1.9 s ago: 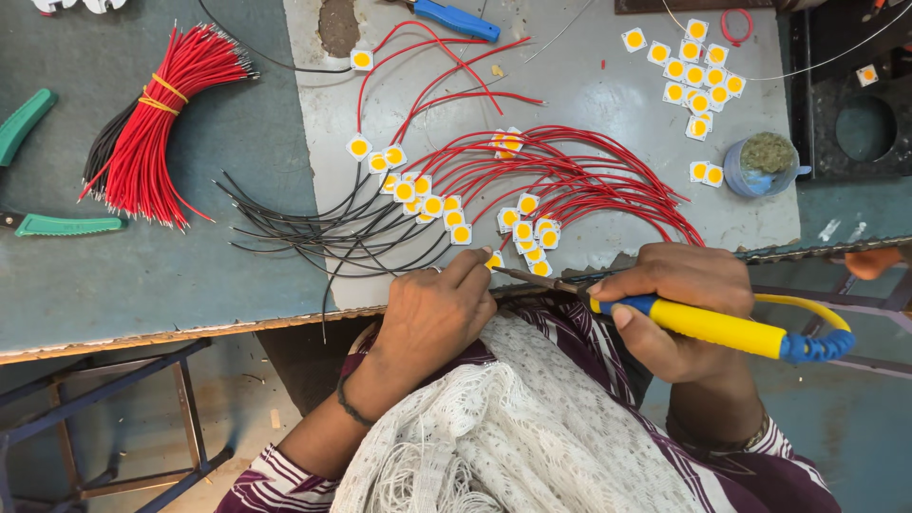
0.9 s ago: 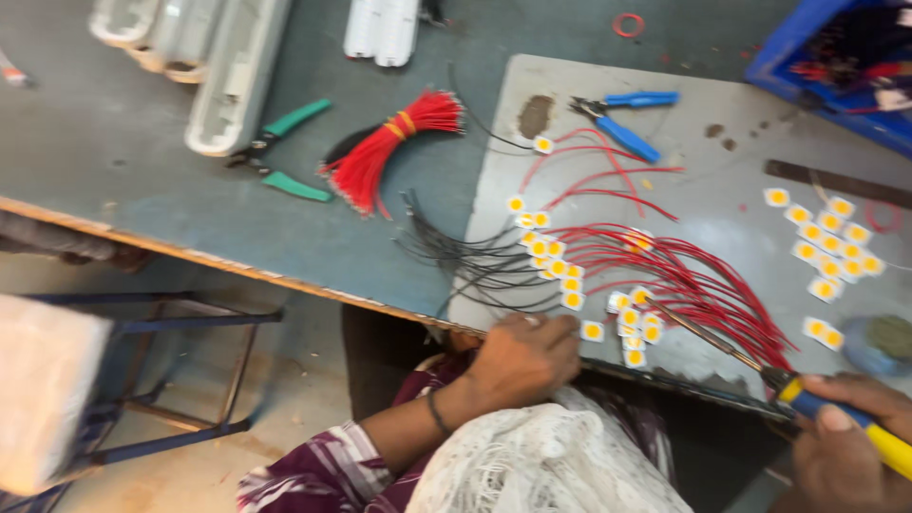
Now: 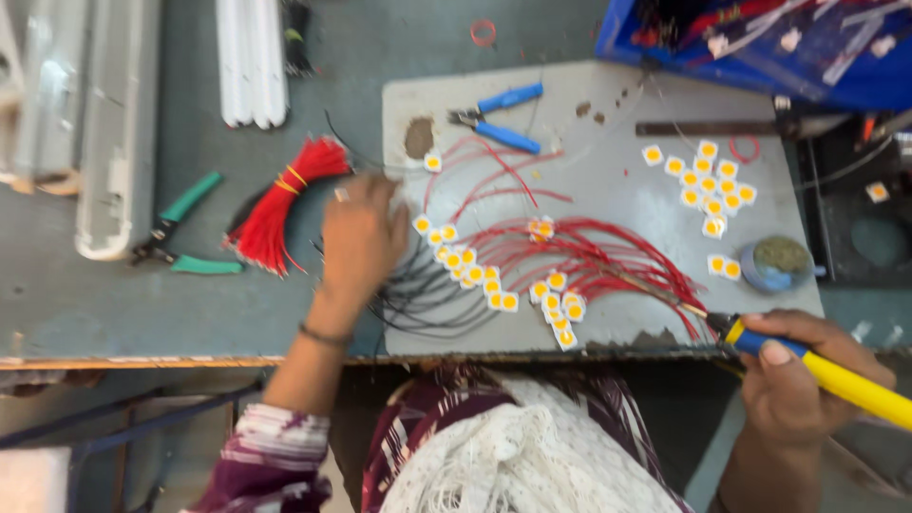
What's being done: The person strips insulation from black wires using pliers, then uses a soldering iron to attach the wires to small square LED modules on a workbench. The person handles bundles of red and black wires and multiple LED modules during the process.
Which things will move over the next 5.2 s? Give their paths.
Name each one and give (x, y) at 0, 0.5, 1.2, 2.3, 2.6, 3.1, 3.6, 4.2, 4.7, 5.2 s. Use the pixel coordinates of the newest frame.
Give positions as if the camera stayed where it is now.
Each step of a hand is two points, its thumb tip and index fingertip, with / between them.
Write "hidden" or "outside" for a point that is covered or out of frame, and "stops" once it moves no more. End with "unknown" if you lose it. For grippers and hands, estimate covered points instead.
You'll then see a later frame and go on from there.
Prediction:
yellow and blue soldering iron: (777, 352) (797, 363) outside hidden hidden hidden outside stops
bunch of LED modules with red and black wires: (459, 262) (459, 262) (453, 265) (447, 247) (454, 238) (421, 138) (370, 88) (621, 294) (909, 302) outside
square wired LED module: (433, 162) (417, 204) hidden hidden hidden hidden hidden hidden hidden hidden
left hand: (405, 211)/(399, 188) (401, 229)/(389, 221) (409, 314)/(397, 313) (415, 279)/(402, 289) (433, 261)/(413, 274) (390, 161)/(372, 165) (321, 165)/(267, 175) (520, 254)/(523, 243) (650, 153)/(642, 151) (477, 148)/(496, 71)
right hand: (775, 348)/(767, 336) (826, 368)/(815, 353) outside outside (893, 256)/(884, 235) (552, 250)/(538, 204) (584, 264)/(620, 234) (673, 383)/(656, 362) outside outside

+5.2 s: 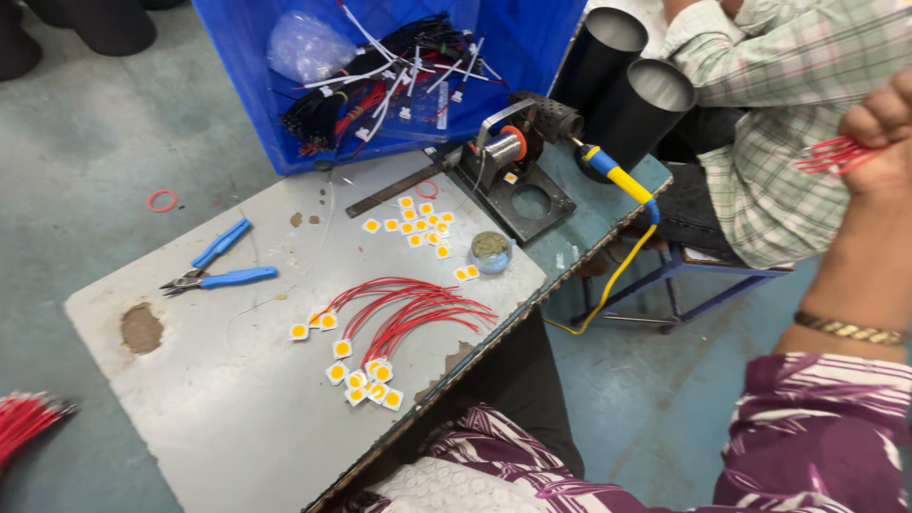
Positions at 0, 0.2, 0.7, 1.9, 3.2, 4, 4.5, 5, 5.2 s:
bunch of LED modules with red and black wires: (869, 145) (852, 88) (779, 126) (760, 114) hidden hidden hidden hidden hidden
banded bundle of red and black wires: (23, 422) (23, 422) (23, 422) (23, 422) (23, 422) outside (256, 499) (321, 482) (320, 485)
left hand: (168, 332)/(139, 259) (204, 328)/(178, 265) (401, 348)/(401, 270) outside/(510, 503) outside/(397, 458) (68, 411)/outside (200, 451)/(267, 395) (293, 424)/(337, 397) (293, 432)/(342, 407)
right hand: outside outside/(895, 84) (849, 92)/(813, 126) (803, 92)/(793, 118) unknown

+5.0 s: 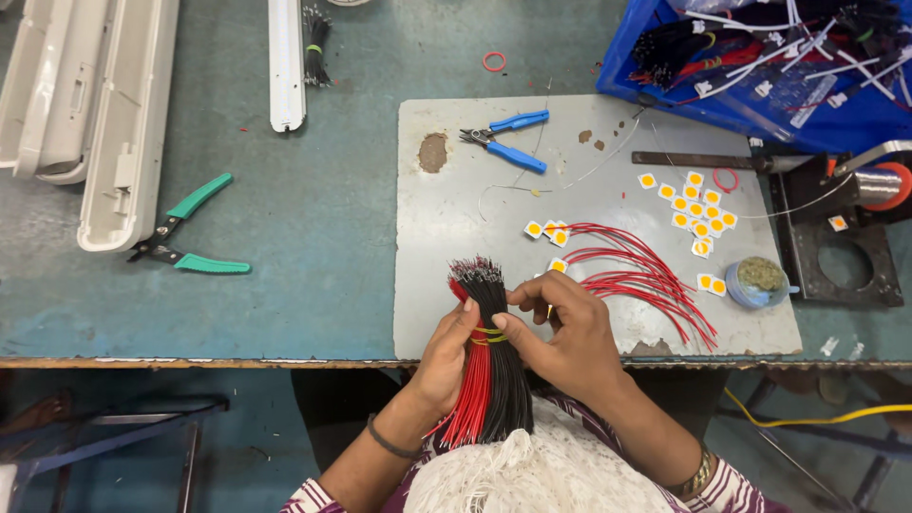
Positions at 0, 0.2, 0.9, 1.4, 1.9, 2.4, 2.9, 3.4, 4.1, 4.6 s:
banded bundle of red and black wires: (484, 356) (486, 358) (489, 362) (487, 365) (489, 365) (493, 366) (493, 368) (493, 369) (492, 380) (480, 373)
left hand: (467, 297)/(506, 303) (465, 303)/(507, 313) (478, 317)/(499, 305) (467, 321)/(491, 306) (468, 317)/(491, 312) (474, 320)/(499, 313) (470, 321)/(496, 312) (472, 326)/(500, 318) (480, 350)/(500, 325) (493, 317)/(496, 317)
right hand: (497, 321)/(517, 302) (499, 328)/(513, 302) (499, 322)/(505, 297) (500, 323)/(508, 307) (498, 311)/(501, 311) (501, 313)/(505, 315) (504, 312)/(511, 321) (502, 319)/(514, 327) (502, 332)/(510, 322) (494, 317)/(491, 318)

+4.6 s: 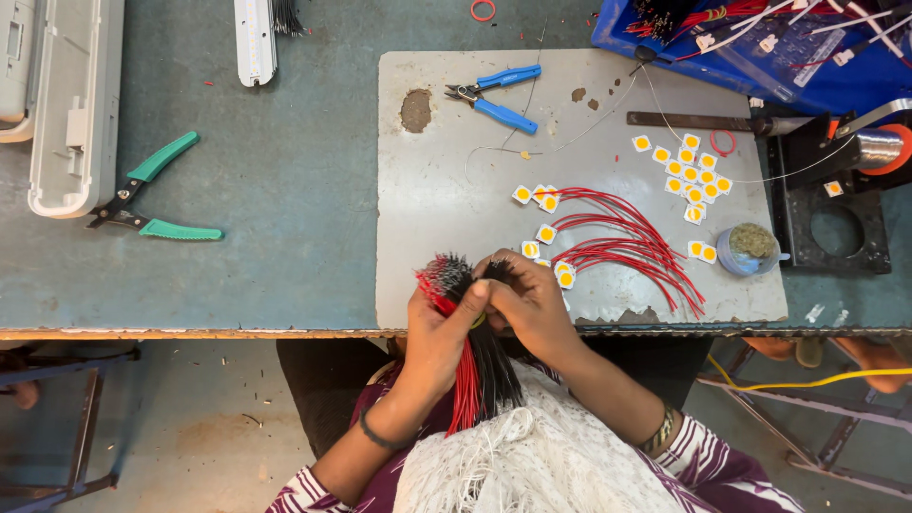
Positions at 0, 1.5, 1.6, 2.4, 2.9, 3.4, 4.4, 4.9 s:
banded bundle of red and black wires: (467, 342) (438, 359) (339, 278) (295, 184) stops
small bunch of black wires: (499, 292) (882, 166) (868, 162) (494, 202) (511, 284) (509, 299) (497, 313) (459, 313)
left hand: (481, 285)/(484, 285) (462, 351)/(461, 313) (373, 263)/(343, 252) (493, 224)/(507, 224) (505, 304)/(514, 295) (512, 309)/(521, 297) (512, 309)/(517, 325) (464, 311)/(477, 329)
right hand: (482, 285)/(479, 286) outside outside (545, 216)/(509, 173) (520, 285)/(517, 235) (519, 286)/(512, 254) (515, 287)/(501, 274) (491, 132)/(475, 57)

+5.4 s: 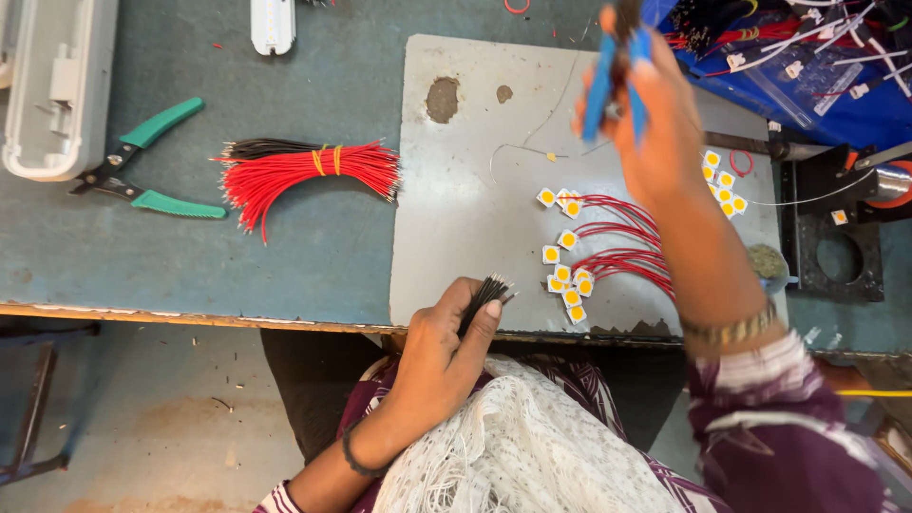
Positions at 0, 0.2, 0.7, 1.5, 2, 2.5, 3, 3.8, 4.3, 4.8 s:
small bunch of black wires: (479, 305) (498, 302) (499, 311) (505, 321) (455, 283) (393, 260) (397, 263) (474, 277) (478, 285) (473, 276)
blue-handled cutting pliers: (617, 71) (626, 241) (566, 346) (606, 319) (595, 260) (583, 269) (580, 279) (584, 254) (566, 195) (555, 168)
left hand: (494, 304)/(491, 313) (518, 305)/(503, 317) (526, 310)/(514, 327) (535, 323)/(525, 335) (449, 210)/(466, 227) (334, 175)/(354, 185) (343, 194)/(370, 202) (498, 271)/(507, 287) (488, 223)/(507, 244) (483, 213)/(503, 233)
right hand: (640, 61)/(610, 20) (652, 271)/(607, 217) (561, 370)/(538, 336) (576, 333)/(582, 306) (555, 276)/(570, 246) (546, 284)/(561, 258) (533, 297)/(551, 272) (531, 270)/(542, 247) (522, 212)/(538, 190) (512, 196)/(528, 167)

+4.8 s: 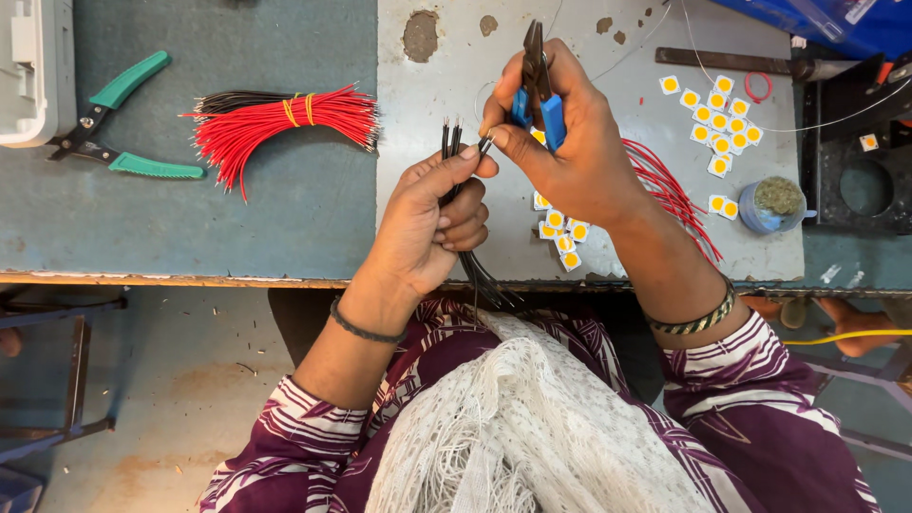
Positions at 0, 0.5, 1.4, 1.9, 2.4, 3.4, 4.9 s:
small bunch of black wires: (457, 221) (456, 221) (468, 214) (479, 248) (480, 249) (352, 305) (349, 287)
blue-handled cutting pliers: (536, 94) (543, 79) (563, 231) (549, 269) (549, 270) (436, 302) (442, 281)
left hand: (465, 153)/(488, 174) (464, 151)/(484, 174) (491, 207)/(488, 225) (507, 247)/(513, 239) (512, 249)/(514, 241) (379, 294)/(392, 294) (366, 289)/(357, 264)
right hand: (495, 132)/(510, 97) (495, 122)/(519, 88) (533, 258)/(530, 223) (517, 296)/(517, 261) (513, 297)/(521, 265) (411, 353)/(420, 308) (420, 332)/(419, 290)

